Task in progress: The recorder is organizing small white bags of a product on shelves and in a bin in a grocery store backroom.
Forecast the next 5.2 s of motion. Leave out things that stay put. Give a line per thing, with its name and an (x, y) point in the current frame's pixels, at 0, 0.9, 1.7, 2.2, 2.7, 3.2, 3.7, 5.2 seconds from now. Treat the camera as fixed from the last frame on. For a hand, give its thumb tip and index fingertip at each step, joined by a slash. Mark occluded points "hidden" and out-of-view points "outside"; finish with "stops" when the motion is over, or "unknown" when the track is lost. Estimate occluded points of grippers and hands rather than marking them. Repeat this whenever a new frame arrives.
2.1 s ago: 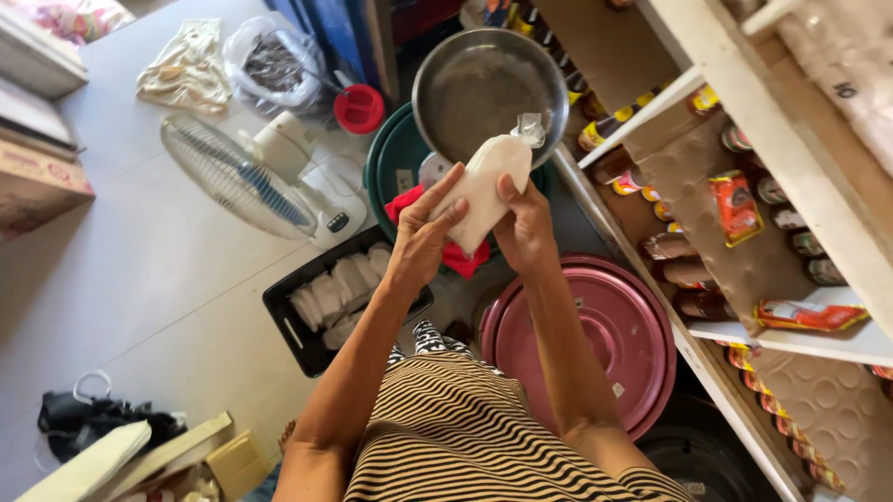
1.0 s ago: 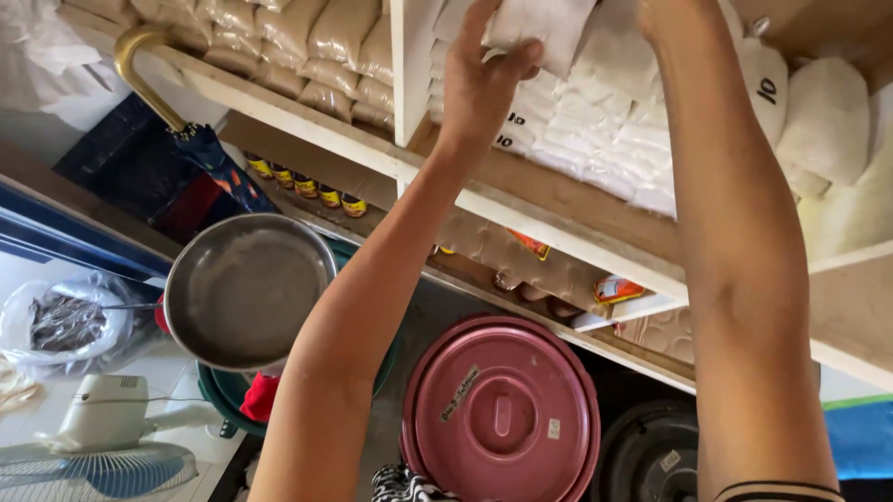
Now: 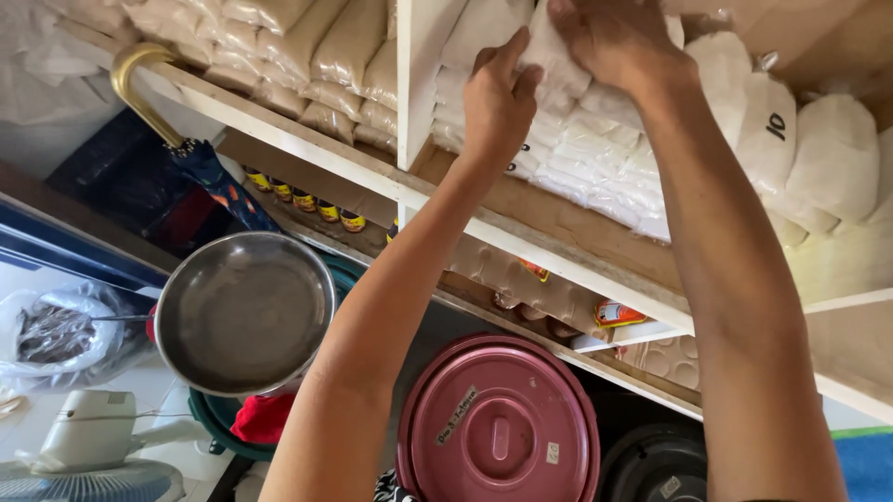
left hand: (535, 70)/(523, 31) (535, 141)/(539, 66) (519, 269)/(513, 210) (457, 338)/(447, 296) (450, 371)/(445, 339) (447, 396)/(445, 364) (362, 473)/(356, 450) outside
right hand: (549, 9)/(560, 17) (568, 15)/(575, 30) (512, 57)/(512, 29) unknown

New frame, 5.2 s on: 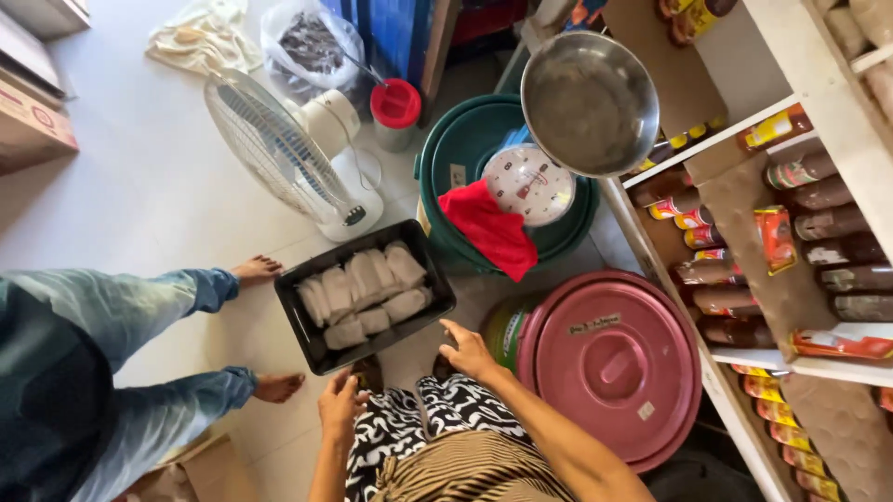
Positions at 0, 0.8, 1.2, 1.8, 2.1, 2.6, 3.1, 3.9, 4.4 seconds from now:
left hand: (353, 377)/(350, 369) (362, 342)/(365, 345) (369, 344)/(367, 344) (352, 350)/(339, 343) (339, 331)/(336, 327) (332, 284)/(331, 282) (344, 268)/(329, 263) (351, 283)/(346, 280) (350, 268)/(347, 261)
right hand: (440, 348)/(441, 318) (434, 328)/(434, 304) (423, 317)/(424, 296) (430, 327)/(426, 308) (404, 314)/(404, 301) (372, 301)/(373, 300) (362, 299)/(367, 296) (363, 294)/(367, 290) (359, 273)/(360, 265)

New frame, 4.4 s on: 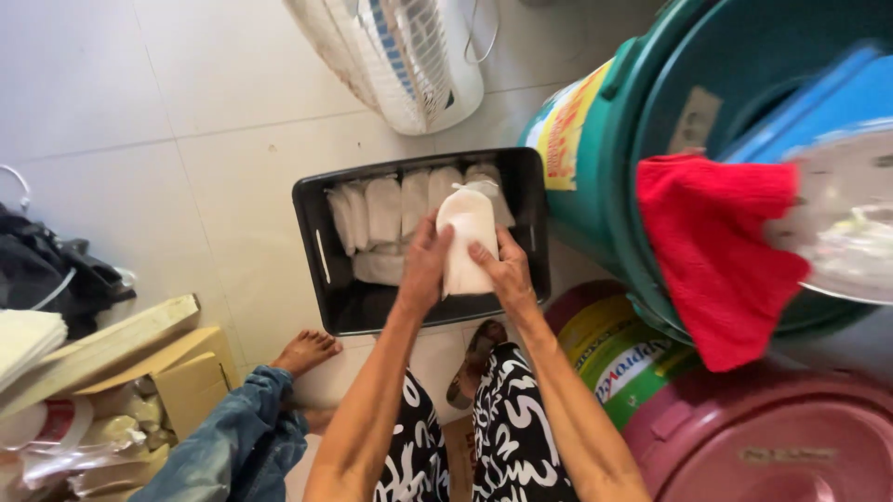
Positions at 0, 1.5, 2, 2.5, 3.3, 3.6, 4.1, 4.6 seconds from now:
small white plastic bag of sugar: (467, 243) outside outside outside outside hidden hidden hidden
left hand: (455, 229)/(449, 209) outside outside outside unknown
right hand: (470, 245)/(471, 223) outside outside outside unknown

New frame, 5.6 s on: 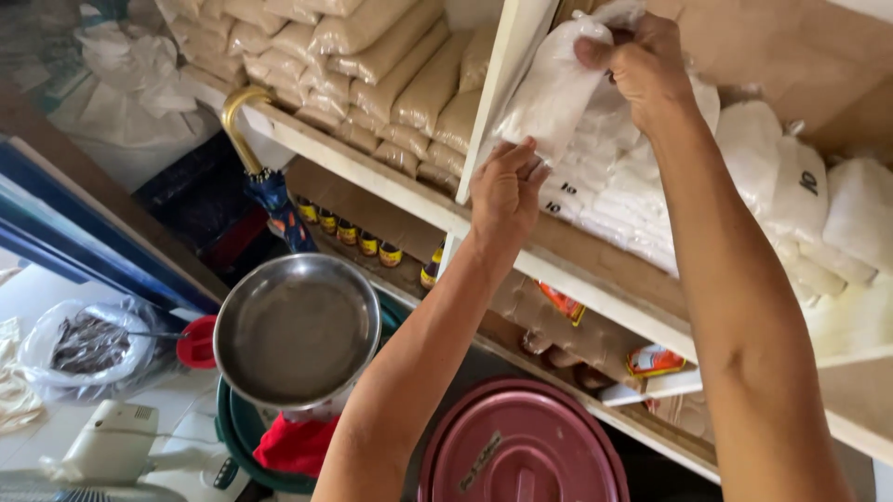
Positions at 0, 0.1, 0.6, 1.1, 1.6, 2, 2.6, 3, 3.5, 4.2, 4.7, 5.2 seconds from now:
small white plastic bag of sugar: (555, 91) (559, 78) (566, 62) (562, 53) (562, 64) (562, 64) (562, 64) (562, 64) hidden hidden hidden hidden
left hand: (530, 144)/(516, 154) (535, 130)/(525, 133) (529, 90)/(539, 91) (521, 104)/(525, 106) (544, 166)/(530, 134) (561, 165)/(535, 121) (568, 219)/(542, 166) (569, 339)/(547, 282) (442, 468)/(416, 417) outside outside outside
right hand: (577, 50)/(586, 30) (581, 38)/(589, 15) (597, 22)/outside (535, 80)/(557, 30) (558, 68)/(570, 35) (536, 124)/(548, 54) (532, 125)/(541, 63) (549, 122)/(565, 75) (482, 258)/(477, 229) outside outside outside

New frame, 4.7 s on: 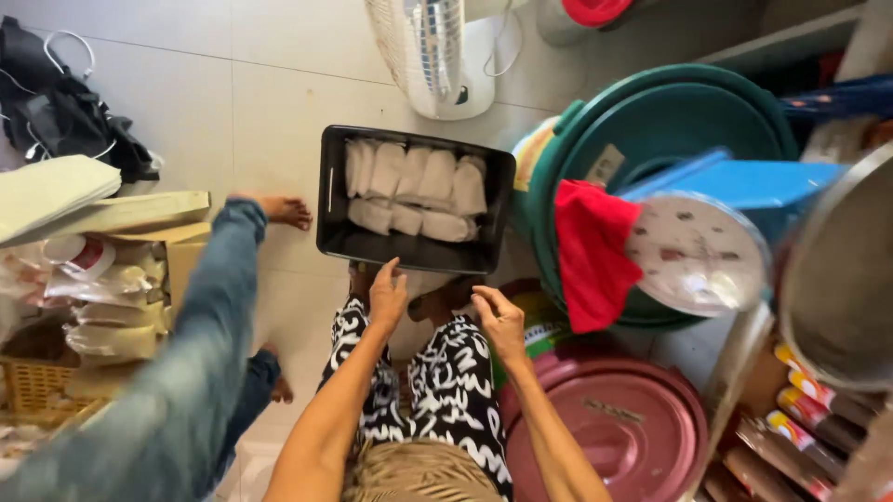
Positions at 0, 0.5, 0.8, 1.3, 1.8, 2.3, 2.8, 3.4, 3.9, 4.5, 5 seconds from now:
small white plastic bag of sugar: (469, 187) (469, 187) (469, 187) (479, 206) (460, 239) (450, 276) (497, 293) (554, 285) (576, 269) (589, 274) (614, 279)
left hand: (403, 276)/(396, 257) (380, 239)/(368, 225) (388, 235)/(375, 221) (400, 225)/(389, 212) (406, 226)/(397, 211) (434, 249)/(426, 208) (509, 334)/(500, 247) (590, 391)/(577, 258) (646, 417)/(630, 254) (711, 493)/(708, 287) (737, 492)/(775, 298)
right hand: (476, 296)/(476, 290) (455, 219)/(461, 210) (451, 188)/(469, 166) (448, 192)/(476, 178) (443, 204)/(461, 200) (456, 234)/(453, 225) (524, 397)/(557, 302) outside/(671, 323) outside/(769, 330) outside/(818, 382) (738, 439)/(809, 334)

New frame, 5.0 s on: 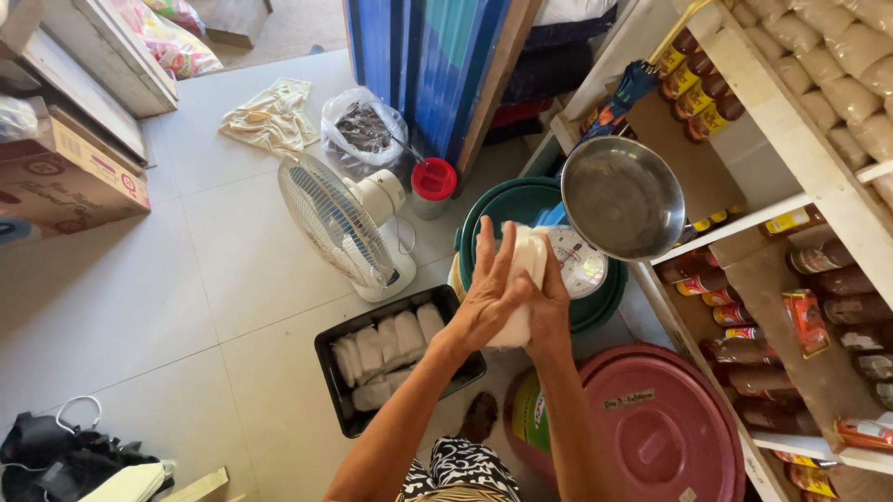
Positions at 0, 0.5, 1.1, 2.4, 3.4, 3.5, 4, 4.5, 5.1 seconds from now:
small white plastic bag of sugar: (519, 284) (523, 277) (519, 291) (650, 298) (825, 324) (829, 322) (859, 318) outside outside
left hand: (528, 285)/(503, 224) (534, 332)/(532, 262) (531, 323)/(533, 301) (631, 315)/(630, 273) (782, 331)/(790, 283) (793, 337)/(793, 279) (841, 337)/(877, 289) (892, 323)/outside (867, 299)/(873, 262)
right hand: (523, 272)/(539, 234) (498, 266)/(541, 214) (524, 275)/(515, 255) (713, 286)/(681, 265) outside/(891, 317) outside (872, 329)/(850, 303) outside outside

